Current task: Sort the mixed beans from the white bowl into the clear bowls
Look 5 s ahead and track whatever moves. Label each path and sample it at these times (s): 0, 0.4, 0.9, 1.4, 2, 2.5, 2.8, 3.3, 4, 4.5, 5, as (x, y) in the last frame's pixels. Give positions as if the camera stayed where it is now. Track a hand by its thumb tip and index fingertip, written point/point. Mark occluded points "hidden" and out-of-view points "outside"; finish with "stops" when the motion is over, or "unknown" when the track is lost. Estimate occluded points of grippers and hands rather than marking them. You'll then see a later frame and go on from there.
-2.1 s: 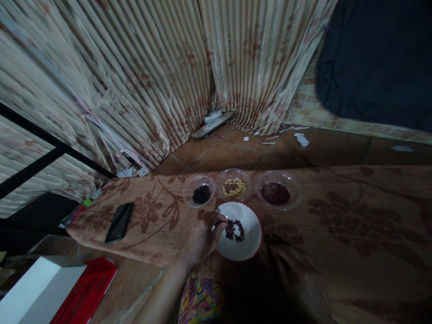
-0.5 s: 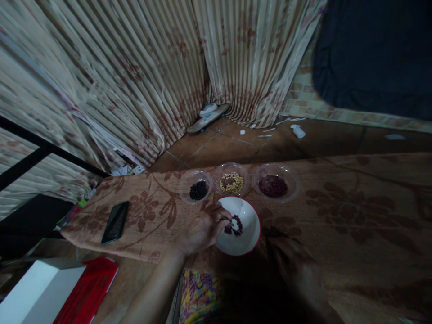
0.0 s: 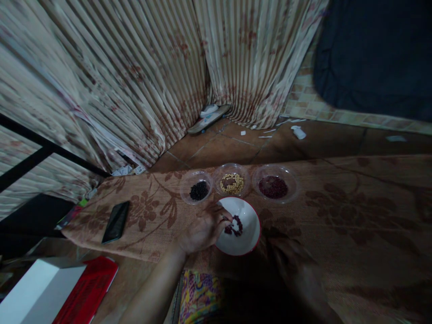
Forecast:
metal tweezers: (225, 219) (225, 219) (237, 185) (235, 193) (217, 217) (217, 214) (224, 224) stops
left hand: (229, 221)/(235, 225) (228, 221)/(233, 223) (243, 190)/(245, 191) (241, 194)/(242, 197) (221, 220)/(224, 222) (220, 218)/(222, 219) (228, 228)/(231, 228) (231, 229)/(235, 231) (232, 226)/(235, 227) stops

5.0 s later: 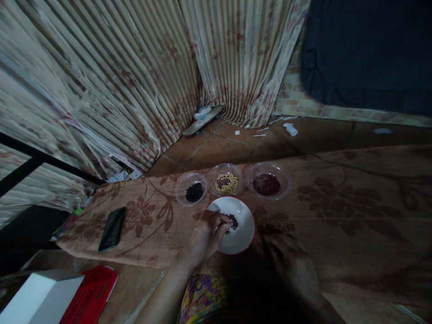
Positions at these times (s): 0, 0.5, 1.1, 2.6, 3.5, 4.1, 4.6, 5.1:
metal tweezers: (221, 222) (221, 221) (220, 191) (237, 231) (241, 219) (249, 235) (252, 228) (253, 230)
left hand: (228, 224)/(232, 226) (227, 222)/(230, 224) (228, 192)/(227, 192) (230, 234)/(234, 235) (198, 296)/(205, 300) (190, 234)/(193, 233) stops
right hand: (272, 246)/(264, 239) (271, 246)/(263, 238) (272, 246)/(262, 239) (239, 243)/(238, 231) (233, 223)/(240, 219) (248, 242)/(252, 233) (251, 236)/(256, 229) (252, 236)/(257, 230)

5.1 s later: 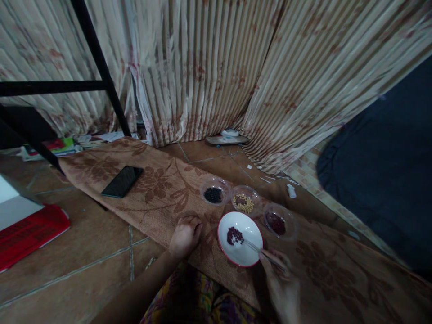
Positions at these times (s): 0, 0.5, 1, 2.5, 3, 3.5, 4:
metal tweezers: (260, 251) (260, 252) (259, 252) (270, 253) (258, 256) (258, 256) (297, 244)
right hand: (261, 256)/(260, 254) (261, 257)/(259, 255) (260, 258)/(259, 254) (276, 259)/(275, 255) (261, 261)/(258, 257) (260, 262)/(257, 258) (296, 250)/(293, 246)

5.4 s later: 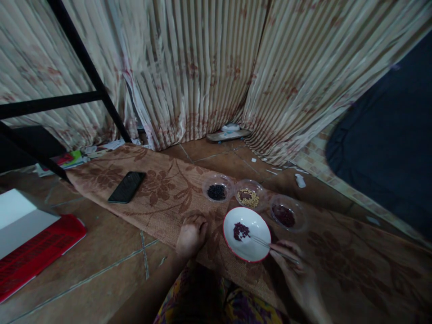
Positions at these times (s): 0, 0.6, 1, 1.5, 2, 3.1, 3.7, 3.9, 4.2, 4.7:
metal tweezers: (270, 247) (271, 243) (308, 226) (275, 242) (262, 249) (263, 249) (262, 249) (262, 249) (262, 249) (297, 241)
right hand: (273, 253)/(269, 248) (277, 251)/(273, 248) (316, 229)/(311, 227) (282, 251)/(280, 248) (266, 259)/(263, 253) (266, 257)/(264, 252) (265, 257)/(262, 252) (266, 256)/(263, 252) (266, 256)/(263, 253) (300, 246)/(298, 245)

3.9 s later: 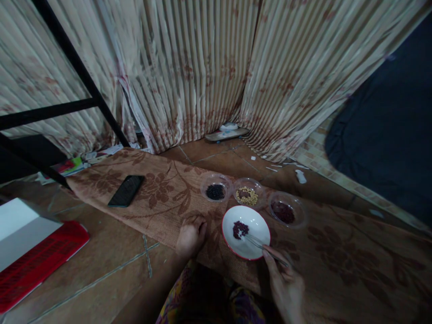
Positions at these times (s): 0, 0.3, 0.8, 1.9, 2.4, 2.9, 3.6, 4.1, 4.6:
metal tweezers: (261, 247) (262, 247) (295, 237) (266, 242) (265, 242) (316, 224) (272, 243) (267, 237) (268, 238)
right hand: (266, 254)/(263, 250) (265, 253)/(262, 251) (298, 243)/(297, 241) (269, 249)/(268, 244) (268, 249)/(266, 245) (316, 230)/(315, 226) (275, 250)/(272, 245) (271, 244)/(268, 240) (272, 246)/(270, 242)

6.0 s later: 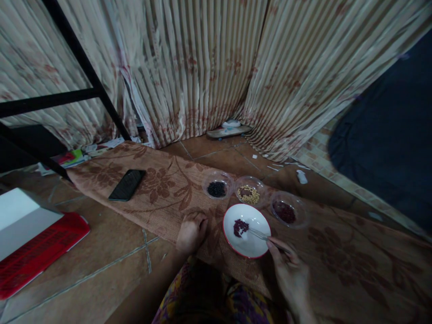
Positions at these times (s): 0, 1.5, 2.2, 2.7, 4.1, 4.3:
metal tweezers: (265, 238) (284, 237) (260, 238) (265, 238) (263, 241) (251, 235)
right hand: (269, 244)/(268, 240) (286, 242)/(283, 239) (262, 243)/(261, 240) (268, 243)/(266, 238) (263, 247)/(259, 241) (257, 242)/(253, 236)

